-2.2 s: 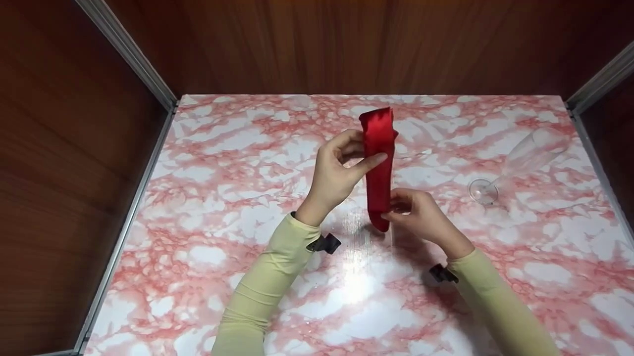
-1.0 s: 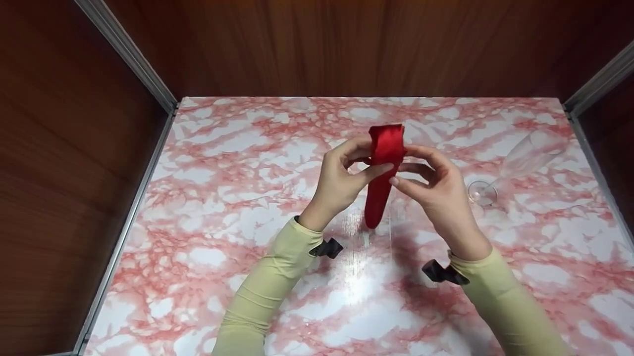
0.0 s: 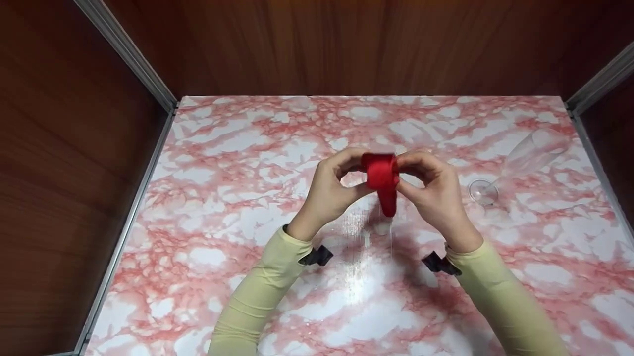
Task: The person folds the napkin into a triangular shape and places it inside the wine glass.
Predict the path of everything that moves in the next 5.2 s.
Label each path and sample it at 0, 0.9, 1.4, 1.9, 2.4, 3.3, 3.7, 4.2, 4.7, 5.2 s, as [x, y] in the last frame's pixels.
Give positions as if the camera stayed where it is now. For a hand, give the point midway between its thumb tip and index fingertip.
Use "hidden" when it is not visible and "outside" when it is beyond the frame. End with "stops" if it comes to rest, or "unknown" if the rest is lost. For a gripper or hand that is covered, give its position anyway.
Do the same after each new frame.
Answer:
red satin napkin: [382, 179] [378, 194] [380, 189] [377, 185] [373, 161] [379, 135] [376, 160] [373, 148] [373, 137] [374, 127]
left hand: [385, 167] [372, 179] [382, 184] [382, 184] [376, 175] [380, 165] [382, 169] [376, 159] [374, 161] [375, 155]
right hand: [395, 169] [390, 183] [392, 185] [392, 184] [399, 171] [388, 178] [385, 181] [381, 186] [380, 186] [383, 180]

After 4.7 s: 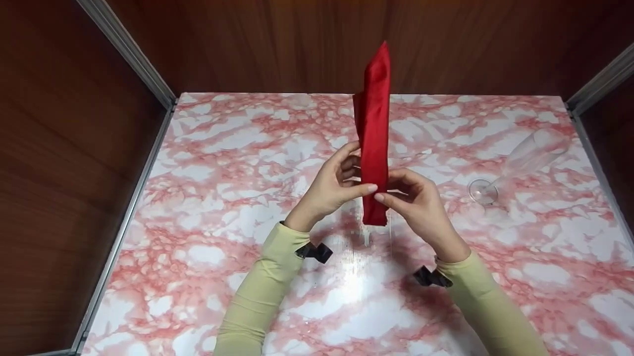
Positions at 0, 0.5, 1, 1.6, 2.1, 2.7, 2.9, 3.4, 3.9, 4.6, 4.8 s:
red satin napkin: [374, 135] [376, 126] [376, 118] [372, 113] stops
left hand: [375, 160] [376, 153] [377, 149] [374, 144] stops
right hand: [381, 185] [384, 179] [385, 177] [386, 178] [403, 182] [450, 180] [464, 182] [508, 183] [559, 179] [556, 164] [553, 160]

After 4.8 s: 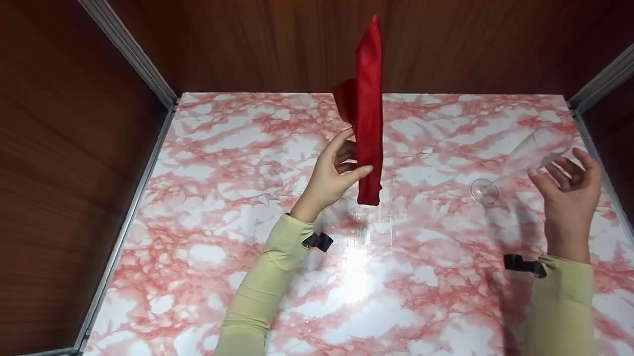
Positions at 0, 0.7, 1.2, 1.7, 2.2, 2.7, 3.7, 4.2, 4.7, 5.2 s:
red satin napkin: [369, 112] [369, 113] [369, 112] [366, 110] [366, 111] [364, 111] [352, 102] [349, 93] [354, 81] [397, 67]
clear wine glass: [523, 161] [522, 160] [515, 161] [478, 165] [432, 166] [405, 170] [392, 175] stops
left hand: [370, 145] [370, 145] [371, 144] [368, 143] [370, 143] [368, 143] [358, 135] [355, 132] [359, 122] [397, 101]
right hand: [554, 159] [539, 150] [529, 152] [488, 156] [443, 157] [413, 160] [399, 165] [403, 167] [438, 148] [421, 134]

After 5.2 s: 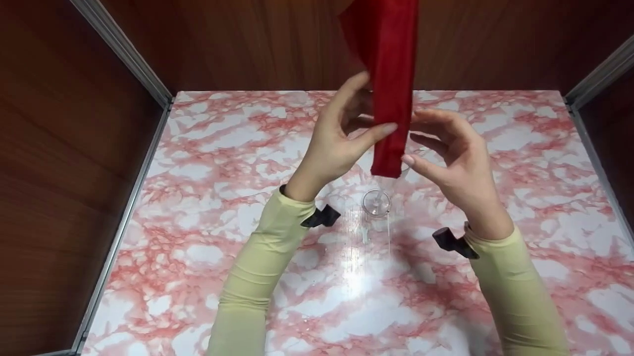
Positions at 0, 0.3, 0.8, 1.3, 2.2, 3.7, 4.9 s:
red satin napkin: [392, 64] [405, 64] [418, 66] [415, 76] [411, 87] [408, 91] [419, 118]
left hand: [392, 99] [402, 94] [409, 93] [403, 103] [402, 109] [402, 117] [403, 137]

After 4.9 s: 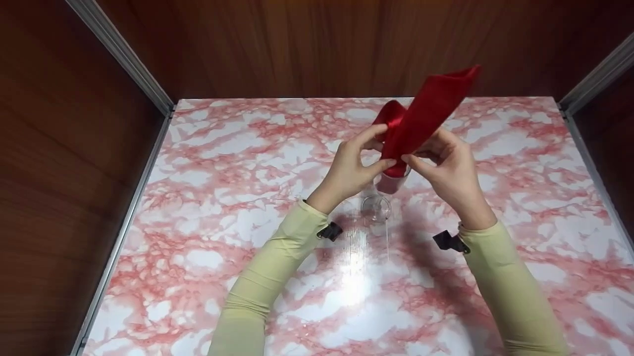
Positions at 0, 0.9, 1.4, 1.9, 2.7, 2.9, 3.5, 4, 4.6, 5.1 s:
red satin napkin: [414, 124] [403, 110] [402, 110] [406, 115] [405, 150] [404, 155] [400, 163] [398, 164] [395, 168] [393, 169]
left hand: [398, 142] [398, 135] [396, 136] [389, 130] [392, 130] [391, 128] [393, 132] [386, 134] [389, 136] [396, 138]
right hand: [412, 143] [412, 140] [411, 140] [411, 140] [423, 142] [416, 145] [413, 154] [412, 159] [396, 171] [394, 180]

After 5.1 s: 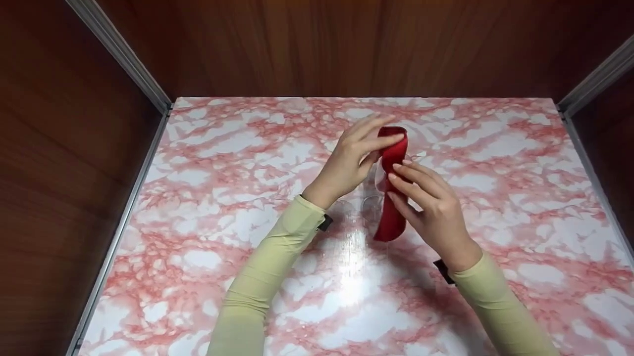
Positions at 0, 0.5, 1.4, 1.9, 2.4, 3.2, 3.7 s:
red satin napkin: [393, 170] [394, 171] [392, 164] [383, 160] [380, 159] [383, 156] hidden
left hand: [397, 139] [389, 154] [394, 161] [386, 155] [378, 161] [379, 146] unknown
right hand: [395, 181] [402, 179] [408, 173] [406, 169] [401, 166] [406, 154] unknown

